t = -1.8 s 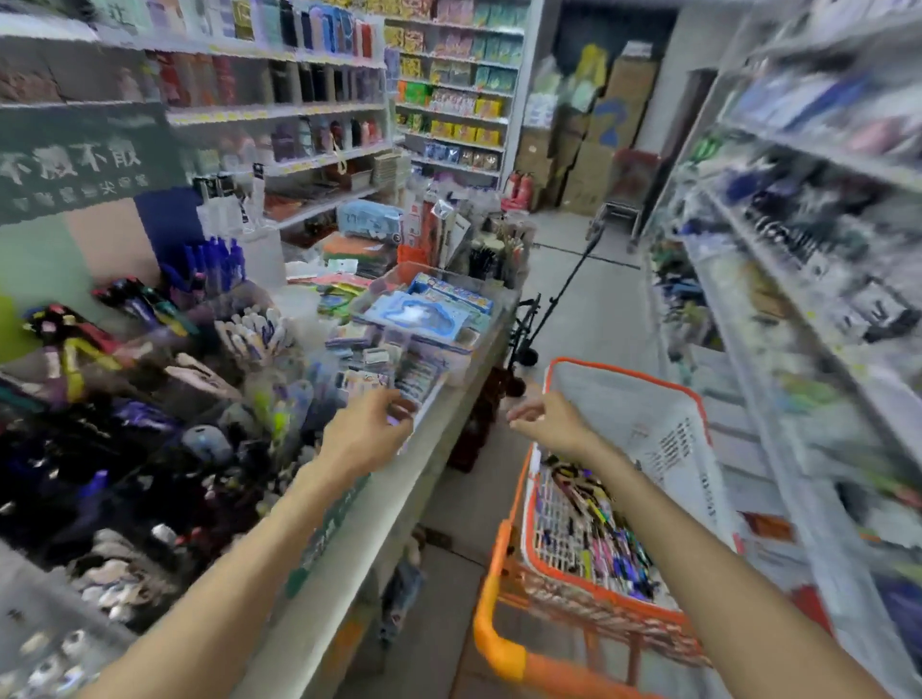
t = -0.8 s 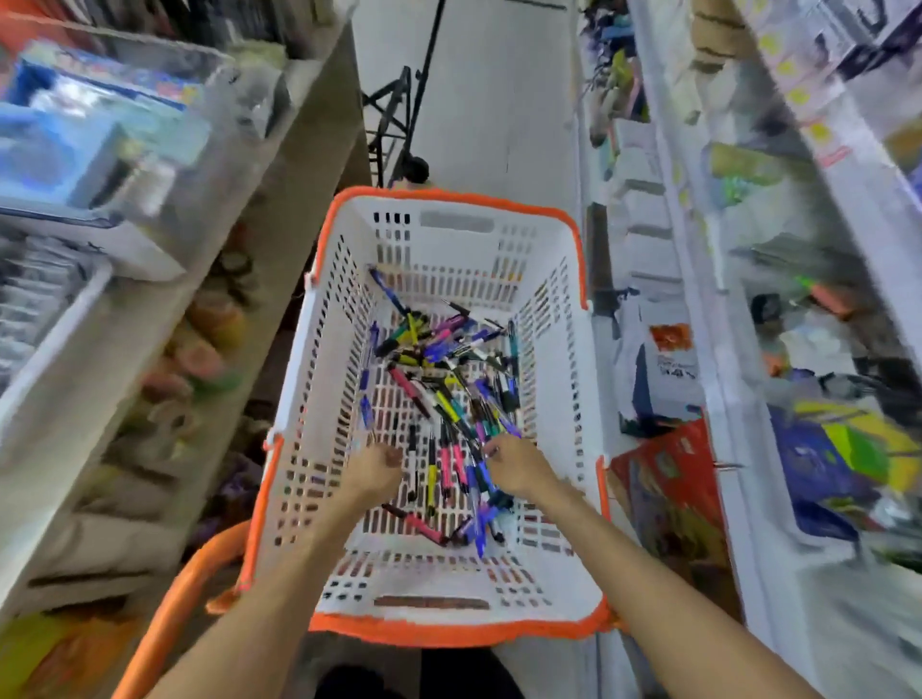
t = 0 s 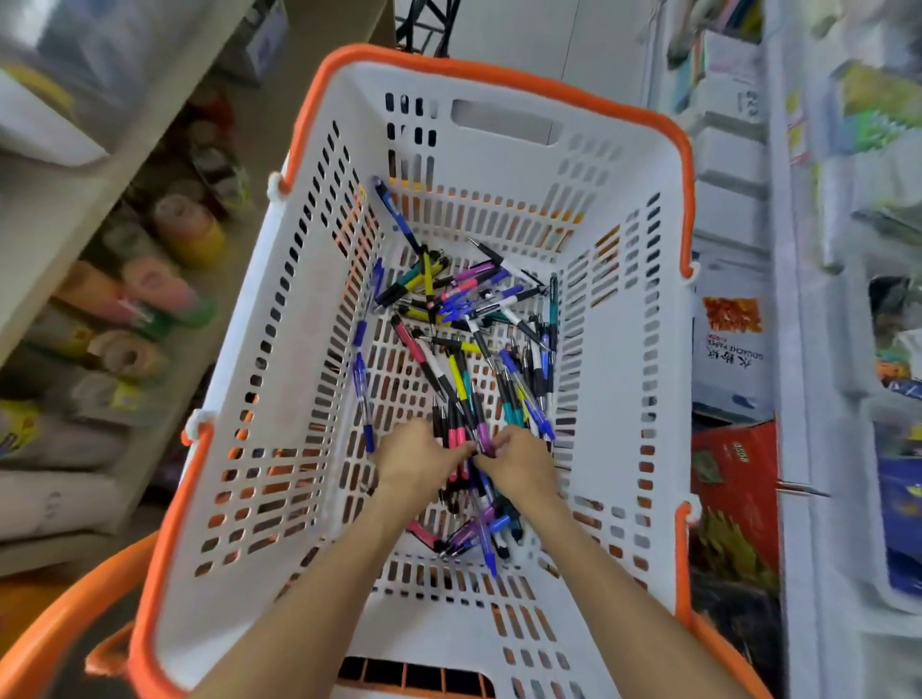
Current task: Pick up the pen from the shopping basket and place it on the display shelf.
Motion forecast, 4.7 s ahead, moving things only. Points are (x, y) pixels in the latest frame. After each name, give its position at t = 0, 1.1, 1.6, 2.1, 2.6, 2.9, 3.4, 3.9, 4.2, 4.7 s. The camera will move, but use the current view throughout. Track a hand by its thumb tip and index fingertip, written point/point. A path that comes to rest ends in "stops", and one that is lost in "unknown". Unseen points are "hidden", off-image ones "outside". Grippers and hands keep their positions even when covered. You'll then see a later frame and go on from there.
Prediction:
bunch of colorful pens: (464, 454) (456, 490) (442, 482) (432, 426) (415, 353) (413, 352) (417, 347) (415, 348) (422, 349) (422, 357)
teal pen with black grip: hidden hidden hidden hidden hidden (483, 374) (473, 377) (486, 343) (486, 333) (451, 360)
left hand: (473, 440)/(432, 460) (461, 501)/(442, 509) (449, 463)/(441, 480) (459, 419)/(440, 417) (435, 343)/(454, 330) (436, 338)/(448, 320) (444, 335)/(459, 338) (445, 339)/(469, 339) (451, 339)/(470, 338) (455, 340)/(471, 340)
right hand: (475, 453)/(492, 449) (476, 512)/(485, 508) (456, 513)/(472, 512) (452, 449)/(471, 456) (454, 377)/(450, 375) (463, 376)/(441, 383) (446, 377)/(444, 404) (467, 320)/(459, 337) (450, 328)/(476, 290) (452, 353)/(445, 339)

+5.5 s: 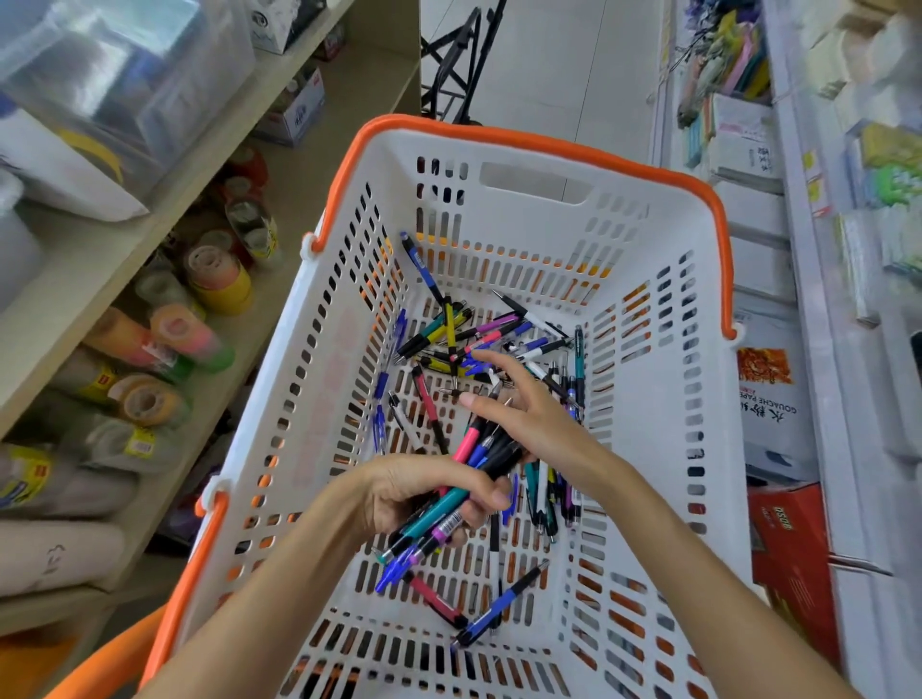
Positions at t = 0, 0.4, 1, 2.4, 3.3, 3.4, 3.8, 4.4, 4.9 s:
teal pen with black grip: (439, 512) (435, 473) (465, 430) (445, 442) hidden hidden hidden hidden hidden
right hand: (458, 391)/(458, 359) (464, 435)/(461, 459) (469, 429)/(470, 451) (492, 326)/(472, 354) outside unknown

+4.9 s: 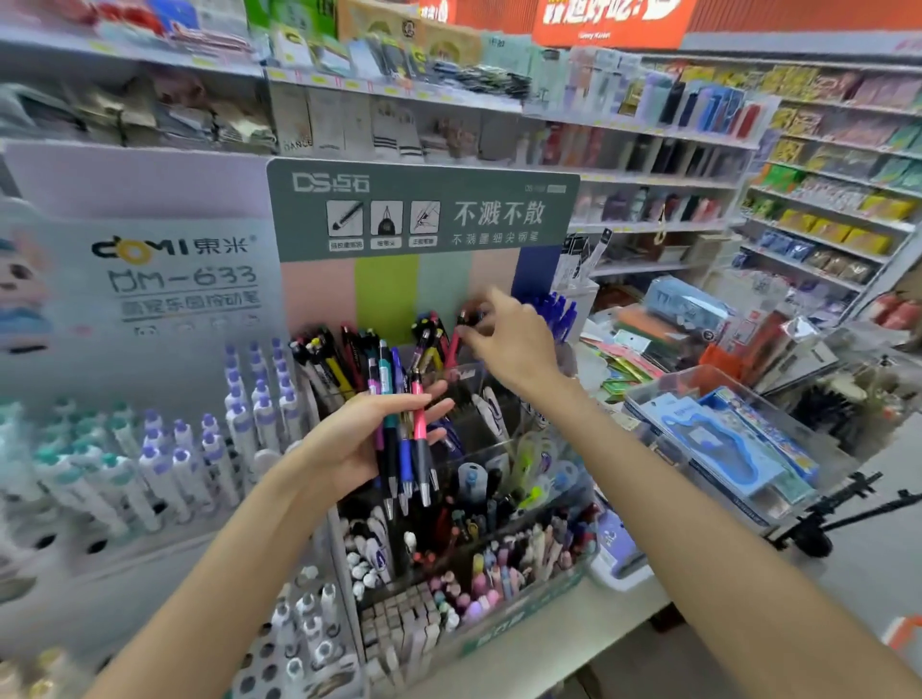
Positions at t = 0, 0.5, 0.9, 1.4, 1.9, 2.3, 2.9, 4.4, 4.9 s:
pink pen with black grip: (421, 435) (423, 436) (439, 450) (443, 448) (516, 294) (452, 357) hidden hidden hidden
white pen with black grip: hidden hidden hidden hidden (414, 432) (415, 425) (434, 424) hidden hidden
yellow pen with black grip: hidden hidden (427, 433) (425, 435) (404, 435) (401, 435) (420, 429) (471, 363) (466, 342)
translucent blue pen: (403, 440) (407, 444) (417, 458) (413, 454) (396, 449) (391, 449) (409, 438) (406, 428) (400, 434)
teal pen with black grip: (389, 418) (391, 416) (408, 423) (407, 421) (384, 419) (382, 416) (399, 411) (402, 389) (399, 389)
purple pen with black grip: (377, 429) (380, 426) (395, 437) (392, 431) (373, 429) (369, 430) (385, 429) (381, 411) (376, 415)
left hand: (435, 402)/(446, 395) (438, 402)/(448, 395) (459, 416)/(471, 397) (462, 410)/(471, 389) (433, 398)/(449, 402) (427, 396)/(440, 394) (449, 392)/(459, 386) (435, 368)/(455, 376) (417, 377)/(426, 383)
right hand: (457, 327)/(469, 311) (448, 335)/(432, 312) (437, 373)/(444, 391) (445, 373)/(442, 375) (541, 262)/(552, 247) (436, 323)/(443, 310) (439, 356)/(439, 359) (497, 323)/(488, 323) (455, 307)/(468, 294)

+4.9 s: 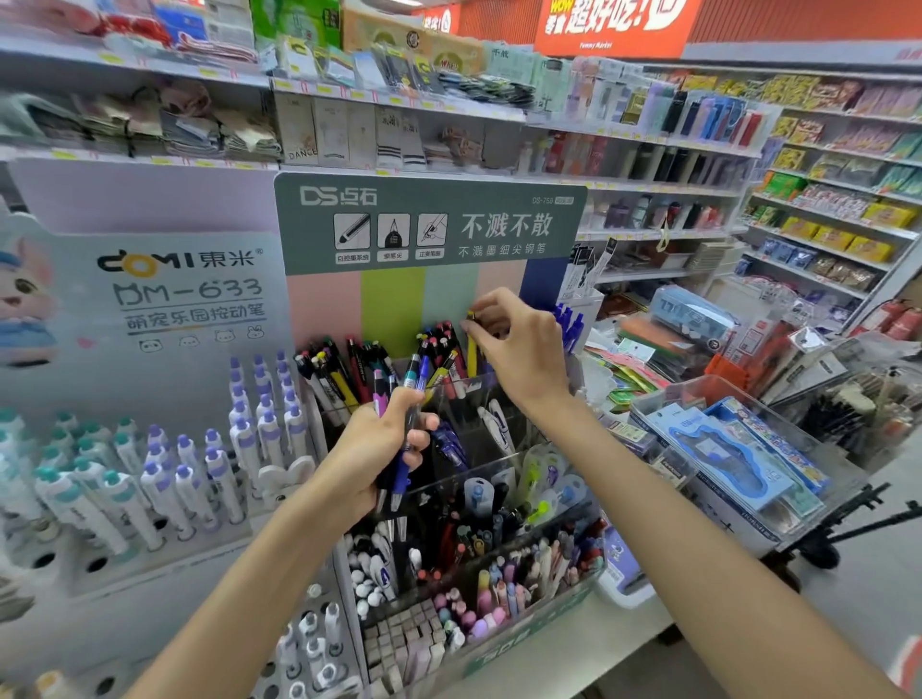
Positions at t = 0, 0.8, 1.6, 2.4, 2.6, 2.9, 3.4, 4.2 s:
bunch of colorful pens: (396, 432) (416, 448) (446, 430) (455, 433) (458, 434) (465, 438) (388, 434) (430, 443)
translucent blue pen: (406, 450) (435, 431) (562, 332) (555, 334) (558, 335) hidden hidden hidden
teal pen with black grip: (405, 404) (428, 412) (458, 417) (469, 419) (474, 417) (483, 422) (523, 324) hidden
blue pen with black grip: hidden hidden (445, 436) (455, 438) (458, 440) (465, 446) (395, 435) (441, 432)
purple pen with black grip: (382, 429) (405, 445) (435, 433) (442, 441) (445, 439) (455, 440) (382, 434) (429, 446)
left hand: (424, 391)/(433, 397) (452, 388)/(465, 387) (468, 372)/(490, 371) (483, 374)/(505, 376) (492, 375)/(513, 378) (504, 375)/(525, 383) (413, 364)/(433, 378) (474, 390)/(484, 400)
right hand: (462, 320)/(475, 306) (451, 363)/(453, 368) (571, 303)/(576, 299) (554, 324)/(562, 323) (558, 327)/(573, 312) (494, 354)/(488, 366) (541, 288)/(540, 284) (466, 365)/(459, 369)

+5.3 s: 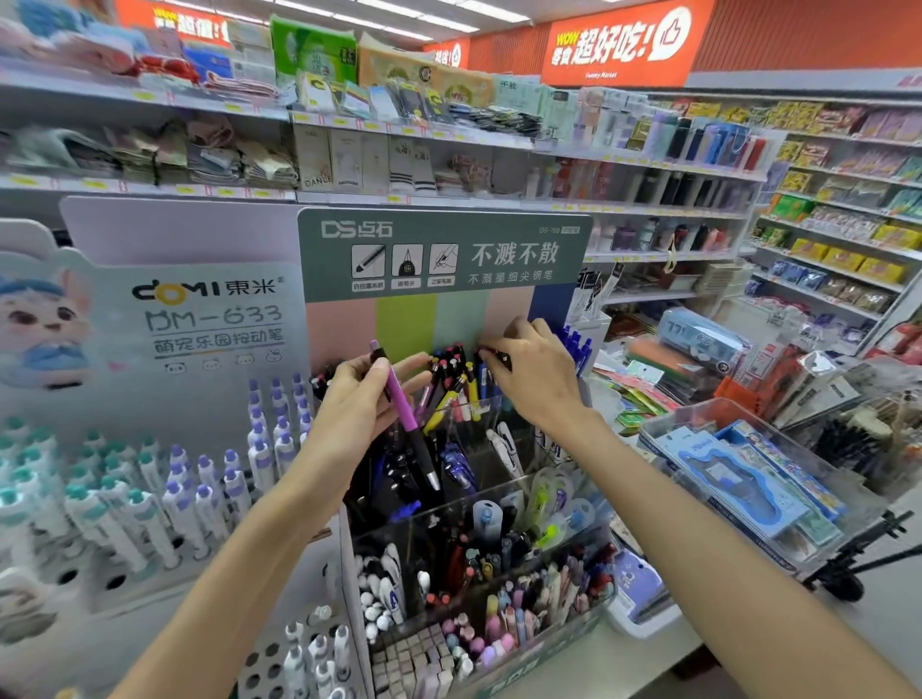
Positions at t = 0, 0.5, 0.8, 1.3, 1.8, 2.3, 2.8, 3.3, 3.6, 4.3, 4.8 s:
purple pen with black grip: (405, 414) (407, 353) (407, 385) hidden hidden hidden hidden hidden hidden hidden hidden
left hand: (379, 356)/(400, 356) (413, 315)/(414, 304) (420, 365)/(417, 338) (432, 394)/(435, 361) (720, 603)/(723, 570) outside outside outside outside outside outside
right hand: (484, 347)/(484, 342) (495, 354)/(491, 339) (486, 378)/(479, 365) (526, 407)/(516, 393) outside/(823, 689) outside outside outside outside outside outside

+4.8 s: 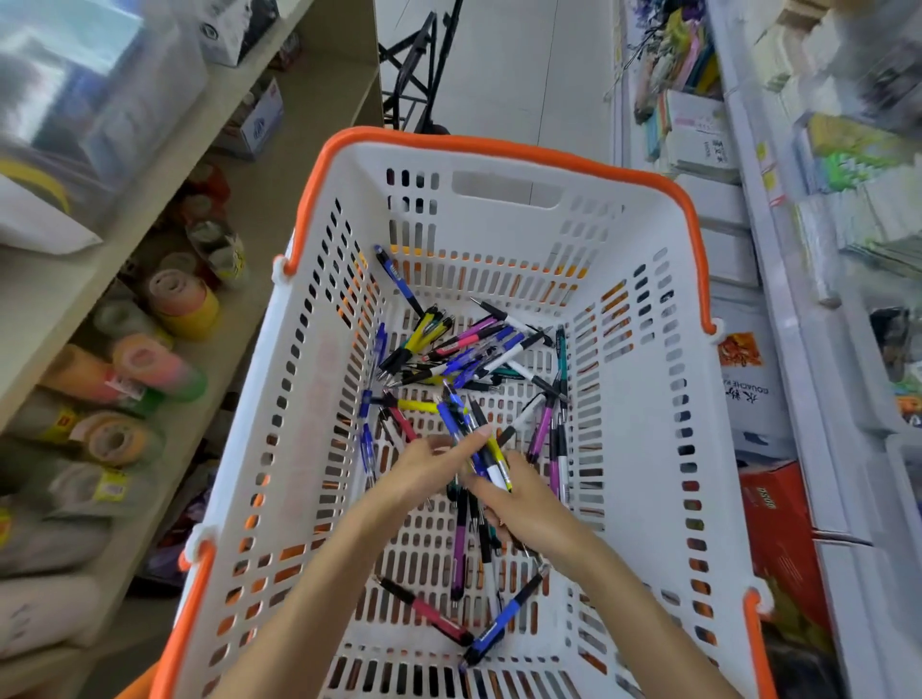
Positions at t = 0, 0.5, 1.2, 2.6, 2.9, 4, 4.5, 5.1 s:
bunch of blue, white and yellow pens: (477, 440) (461, 437) (440, 421) (473, 509) (472, 505) (443, 454) (419, 396) (432, 400)
left hand: (498, 422)/(475, 447) (494, 431)/(509, 438) (466, 390)/(485, 397) (524, 525)/(541, 534) (525, 523)/(544, 531) (485, 438)/(501, 462) (417, 366)/(449, 377) (439, 368)/(467, 388)
right hand: (460, 467)/(465, 458) (446, 513)/(445, 491) (508, 401)/(467, 437) (510, 460)/(491, 450) (509, 463)/(492, 455) (561, 339)/(551, 337) (468, 390)/(474, 374) (430, 421)/(434, 391)

